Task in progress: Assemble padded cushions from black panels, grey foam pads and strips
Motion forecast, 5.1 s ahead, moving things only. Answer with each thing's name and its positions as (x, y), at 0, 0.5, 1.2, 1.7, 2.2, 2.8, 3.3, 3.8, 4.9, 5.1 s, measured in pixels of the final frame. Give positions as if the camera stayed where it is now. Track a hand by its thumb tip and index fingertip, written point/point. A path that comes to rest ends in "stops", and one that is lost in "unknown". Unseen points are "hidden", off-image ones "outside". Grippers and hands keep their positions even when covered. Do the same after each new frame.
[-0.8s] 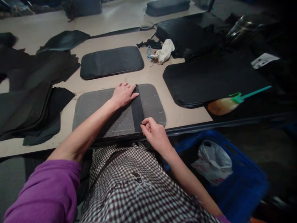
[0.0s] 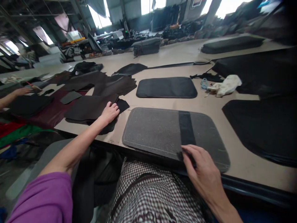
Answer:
black fabric strip: (122, 105) (121, 105) (149, 150) (155, 154) (148, 130) (147, 127) (146, 127) (144, 128) (153, 134) (153, 134)
left hand: (117, 113)/(120, 115) (118, 113)/(118, 116) (134, 136)/(133, 137) (148, 135)/(148, 137) (148, 110)/(146, 111) (149, 109)/(146, 109) (150, 108)/(149, 108) (150, 113)/(148, 113) (155, 109)/(156, 107) (166, 113)/(168, 111)
right hand: (187, 155)/(183, 148) (179, 159)/(174, 154) (160, 138)/(147, 140) (155, 141)/(152, 144) (151, 141)/(150, 132) (149, 138)/(146, 133) (146, 138)/(146, 137) (144, 144)/(143, 144) (277, 139)/(280, 136) (285, 136)/(277, 135)

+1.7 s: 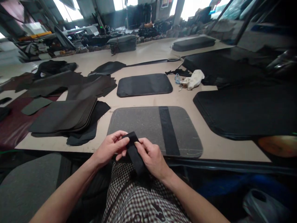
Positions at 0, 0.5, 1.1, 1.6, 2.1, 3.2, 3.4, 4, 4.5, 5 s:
black fabric strip: (137, 158) (130, 131) (130, 128) (128, 128) (126, 129) (136, 135) stops
black panel with printed lettering: (244, 111) (244, 111) (244, 111) (244, 111) (244, 111) (244, 111) (244, 111) (250, 109) (255, 106) (188, 112)
left hand: (129, 138)/(130, 140) (129, 110)/(127, 112) (131, 108)/(128, 109) (131, 108)/(131, 108) (132, 113)/(130, 113) (135, 108)/(136, 106) (146, 111)/(148, 108) (172, 117)/(171, 116) (197, 114)/(191, 112) (196, 109)/(186, 108)
right hand: (137, 143)/(134, 146) (134, 142)/(133, 133) (132, 140)/(129, 135) (129, 141)/(129, 139) (128, 146)/(128, 146) (231, 121)/(232, 118) (235, 118)/(230, 118) (237, 120)/(231, 119) (241, 113)/(234, 111) (209, 114)/(204, 114)

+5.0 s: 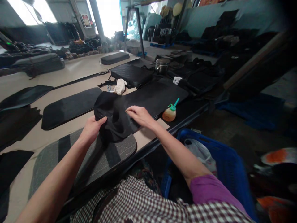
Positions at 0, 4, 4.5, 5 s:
black panel with printed lettering: (122, 116) (85, 155) stops
right hand: (125, 116)/(123, 116) (125, 135)/(121, 129) (125, 136)/(121, 130) (123, 137)/(121, 131)

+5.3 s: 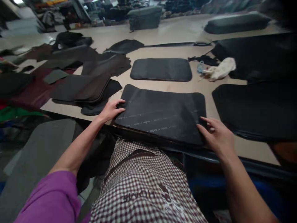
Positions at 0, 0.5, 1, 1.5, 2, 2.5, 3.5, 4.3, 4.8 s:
black panel with printed lettering: (161, 115) (150, 116) (151, 115) (160, 109) (160, 110) (159, 112) (155, 118) (155, 118) hidden
plain dark brown-black panel: (81, 87) (81, 87) (81, 87) (81, 87) (81, 87) (81, 87) (77, 92) (145, 74) (157, 112)
left hand: (125, 110)/(125, 102) (124, 110)/(125, 103) (124, 111)/(125, 104) (123, 110)/(125, 107) (140, 101)/(138, 90) (130, 95)/(129, 89) (97, 85)/(93, 82) (92, 43)/(99, 39) (124, 107)/(120, 107)
right hand: (199, 124)/(200, 118) (197, 126)/(193, 123) (198, 126)/(193, 124) (201, 126)/(195, 118) (187, 107)/(192, 97) (181, 111)/(187, 102) unknown

